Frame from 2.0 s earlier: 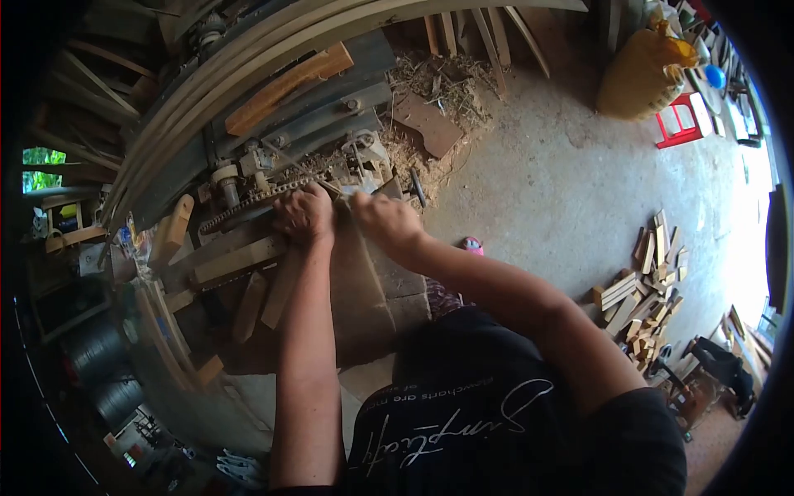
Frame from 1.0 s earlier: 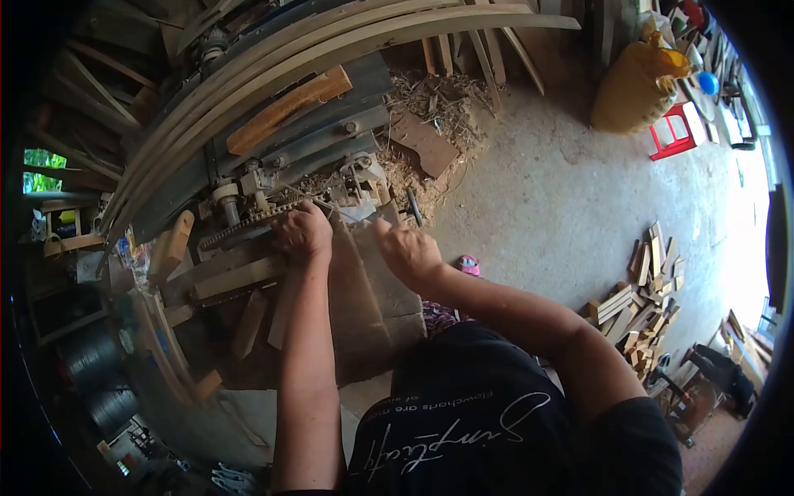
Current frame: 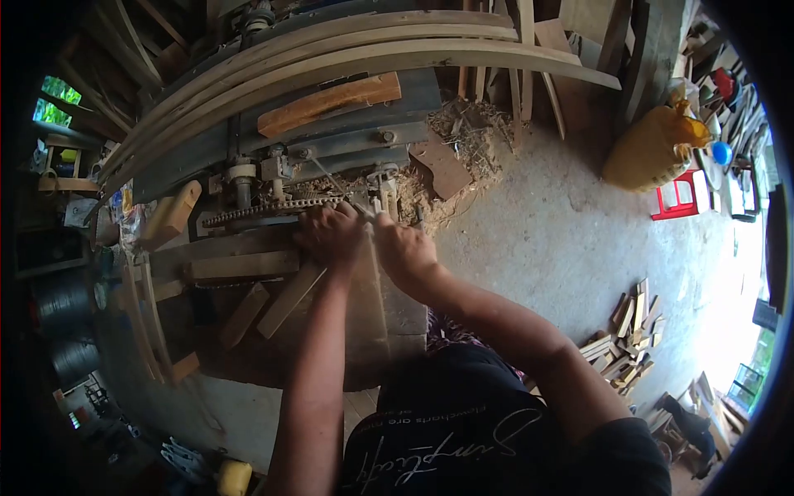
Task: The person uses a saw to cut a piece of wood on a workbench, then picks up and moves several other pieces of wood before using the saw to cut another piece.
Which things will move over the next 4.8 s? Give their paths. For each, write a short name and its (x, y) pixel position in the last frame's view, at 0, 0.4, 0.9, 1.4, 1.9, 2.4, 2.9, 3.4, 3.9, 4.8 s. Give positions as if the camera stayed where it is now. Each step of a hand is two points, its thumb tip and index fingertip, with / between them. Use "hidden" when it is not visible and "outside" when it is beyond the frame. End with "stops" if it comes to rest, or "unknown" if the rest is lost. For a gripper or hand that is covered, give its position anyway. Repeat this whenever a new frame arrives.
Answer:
hand saw with narrow blade: (344, 192) (357, 206) (369, 222) (348, 198) (352, 208) (369, 222) (349, 203) (371, 223) (348, 201) (374, 226)
right hand: (385, 235)/(387, 230) (396, 251)/(398, 245) (405, 262)/(409, 256) (380, 234)/(385, 234) (394, 254)/(394, 244) (415, 268)/(415, 264) (387, 238)/(385, 230) (404, 261)/(407, 251) (386, 242)/(386, 230) (415, 266)/(415, 259)

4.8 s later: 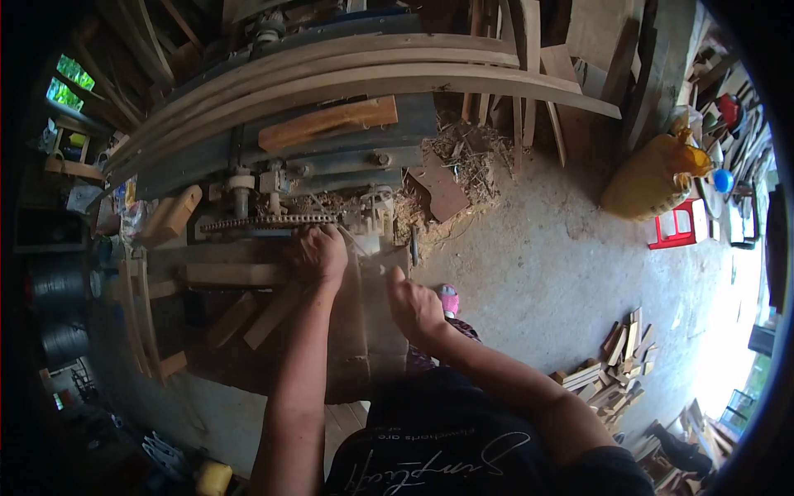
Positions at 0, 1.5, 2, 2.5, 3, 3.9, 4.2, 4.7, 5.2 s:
hand saw with narrow blade: (361, 248) (342, 226) (342, 228) (349, 235) (338, 224) (344, 229) (355, 243) (337, 221) (357, 242)
right hand: (398, 289)/(399, 282) (373, 265)/(376, 259) (376, 269)/(377, 262) (382, 275)/(386, 270) (370, 261)/(374, 257) (377, 269)/(380, 260) (386, 279)/(391, 270) (367, 256)/(372, 251) (385, 277)/(387, 264)

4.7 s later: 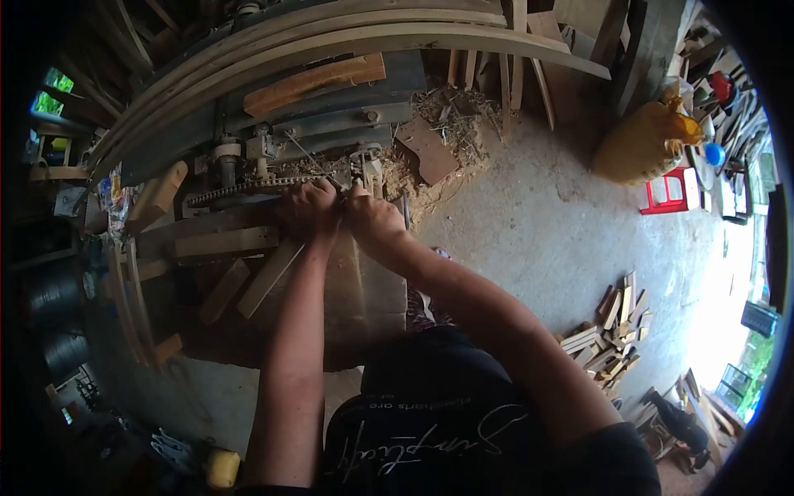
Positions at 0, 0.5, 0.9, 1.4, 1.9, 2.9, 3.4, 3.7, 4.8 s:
hand saw with narrow blade: (328, 175) (349, 194) (350, 195) (323, 171) (413, 247) (437, 257) (466, 249) (480, 222) (445, 262)
long pale wood piece: (288, 253) (288, 252) (289, 253) (288, 252) (288, 252) (315, 296) (347, 302) (366, 330) (285, 317)
left hand: (316, 183)/(313, 196) (315, 179)/(307, 190) (313, 179)/(311, 193) (315, 181)/(311, 195) (317, 181)/(313, 190) (346, 211)/(339, 214) (382, 224)/(375, 221) (432, 269)/(425, 263) (345, 266)/(347, 260)
right hand: (361, 208)/(365, 203) (381, 228)/(381, 215) (384, 233)/(387, 224) (363, 209)/(365, 200) (447, 286)/(452, 274) (469, 302)/(473, 295) (497, 297)/(494, 316) (484, 301)/(486, 284) (444, 311)/(449, 313)

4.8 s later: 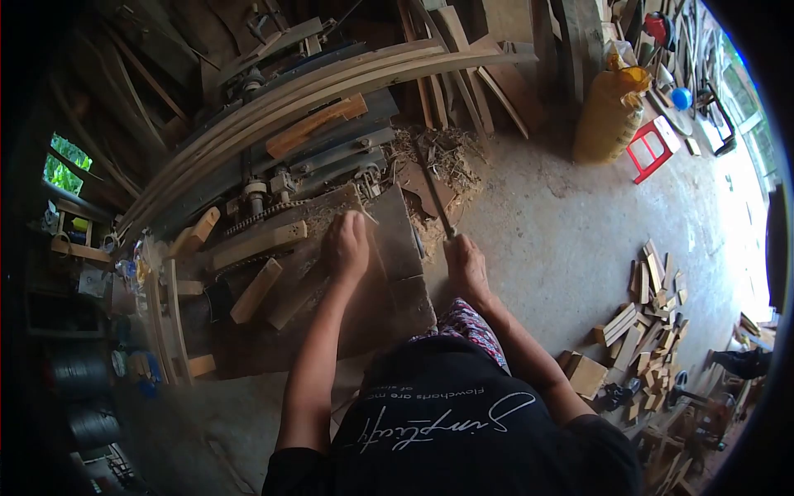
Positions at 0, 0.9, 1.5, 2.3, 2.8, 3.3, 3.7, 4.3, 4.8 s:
hand saw with narrow blade: (437, 201) (374, 189) (363, 184) (361, 178) (357, 177) (356, 179) (347, 169) (357, 180) (379, 179)
long pale wood piece: (314, 275) (311, 241) (313, 234) (314, 231) (310, 240) (312, 235) stops
left hand: (359, 216)/(360, 218) (337, 178)/(330, 182) (333, 181)/(333, 193) (332, 178)/(332, 189) (326, 183)/(327, 192) (328, 181)/(327, 186) stops
right hand: (450, 245)/(456, 249) (405, 211)/(411, 208) (399, 205)/(401, 203) (396, 195)/(395, 194) (393, 196)/(391, 193) (393, 195)/(394, 195) (376, 186)/(375, 184) (391, 200)/(388, 194) (400, 194)/(404, 193)

